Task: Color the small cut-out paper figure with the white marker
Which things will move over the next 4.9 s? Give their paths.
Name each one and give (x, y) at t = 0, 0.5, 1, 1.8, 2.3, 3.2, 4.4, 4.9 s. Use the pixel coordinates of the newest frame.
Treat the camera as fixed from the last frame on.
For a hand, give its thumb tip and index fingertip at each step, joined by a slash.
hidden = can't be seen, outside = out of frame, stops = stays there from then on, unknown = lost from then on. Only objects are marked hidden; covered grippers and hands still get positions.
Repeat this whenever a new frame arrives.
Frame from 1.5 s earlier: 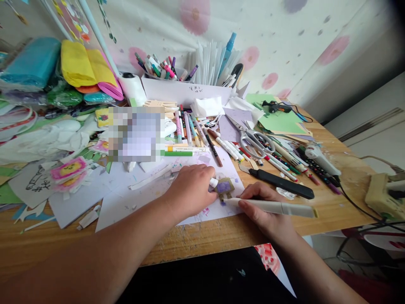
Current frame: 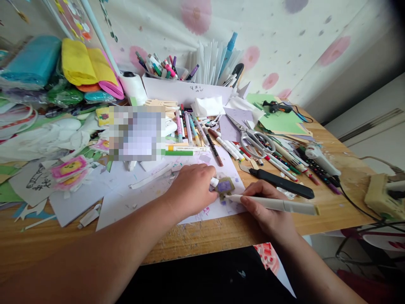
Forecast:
white marker with olive tip: (273, 204) (274, 203) (272, 204) (272, 204) (271, 203) (303, 200) (274, 200) (304, 197)
small olive and purple paper figure: (225, 187) (224, 187) (223, 187) (224, 187) (224, 186) (224, 186) (223, 186) (217, 191)
white marker cap: (214, 182) (214, 181) (213, 182) (214, 181) (213, 181) (211, 181) (210, 180) (204, 180)
right hand: (241, 197)/(247, 202) (242, 197)/(247, 201) (241, 198)/(246, 202) (240, 199)/(246, 203) (240, 197)/(246, 202) (277, 188)/(279, 197) (242, 198)/(248, 202) (286, 187)/(281, 193)

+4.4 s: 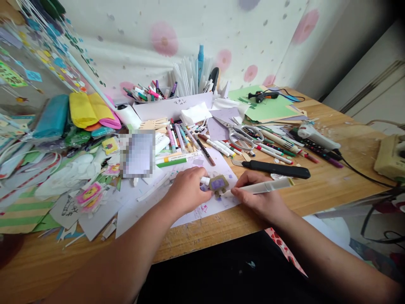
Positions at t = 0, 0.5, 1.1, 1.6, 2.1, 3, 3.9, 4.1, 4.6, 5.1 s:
white marker with olive tip: (259, 187) (285, 179) (259, 176) (257, 183) (257, 184) (258, 184) stops
small olive and purple paper figure: (218, 184) (212, 189) (211, 191) (214, 193) stops
white marker cap: (205, 181) (199, 182) (206, 184) (210, 189) stops
left hand: (210, 191)/(207, 183) (201, 191)/(209, 182) (210, 199)/(218, 186) (212, 198)/(219, 189) (212, 196)/(216, 194) (213, 197)/(217, 194) stops
right hand: (231, 191)/(238, 194) (265, 173)/(266, 179) (236, 183)/(243, 184) (232, 188)/(237, 189) (230, 191)/(237, 192) (231, 189)/(238, 191) stops

